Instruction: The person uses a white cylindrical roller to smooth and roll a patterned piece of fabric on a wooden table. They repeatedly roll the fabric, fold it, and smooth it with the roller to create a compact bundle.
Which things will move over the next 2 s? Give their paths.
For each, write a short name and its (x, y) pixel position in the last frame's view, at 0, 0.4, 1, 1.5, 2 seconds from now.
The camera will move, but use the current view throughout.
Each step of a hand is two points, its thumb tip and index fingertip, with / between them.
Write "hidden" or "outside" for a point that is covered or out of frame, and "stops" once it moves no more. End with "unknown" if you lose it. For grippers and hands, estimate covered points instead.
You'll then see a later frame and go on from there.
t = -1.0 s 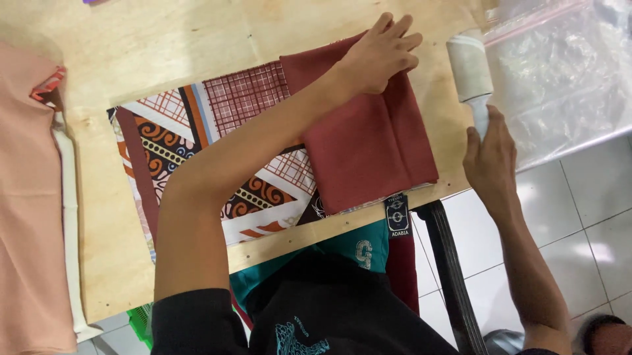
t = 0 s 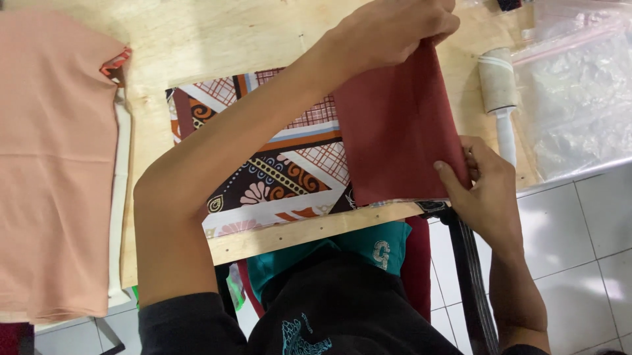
patterned fabric with maroon side: (331, 143) (283, 152) (259, 148) stops
left hand: (405, 31)/(419, 44) (321, 46)/(328, 51) (216, 104)/(226, 110) (235, 106)/(222, 102) (255, 175)/(233, 138)
right hand: (441, 164)/(443, 147) (364, 177)/(369, 149) (262, 201)/(235, 188) (264, 206)/(238, 198) (312, 211)/(307, 180)

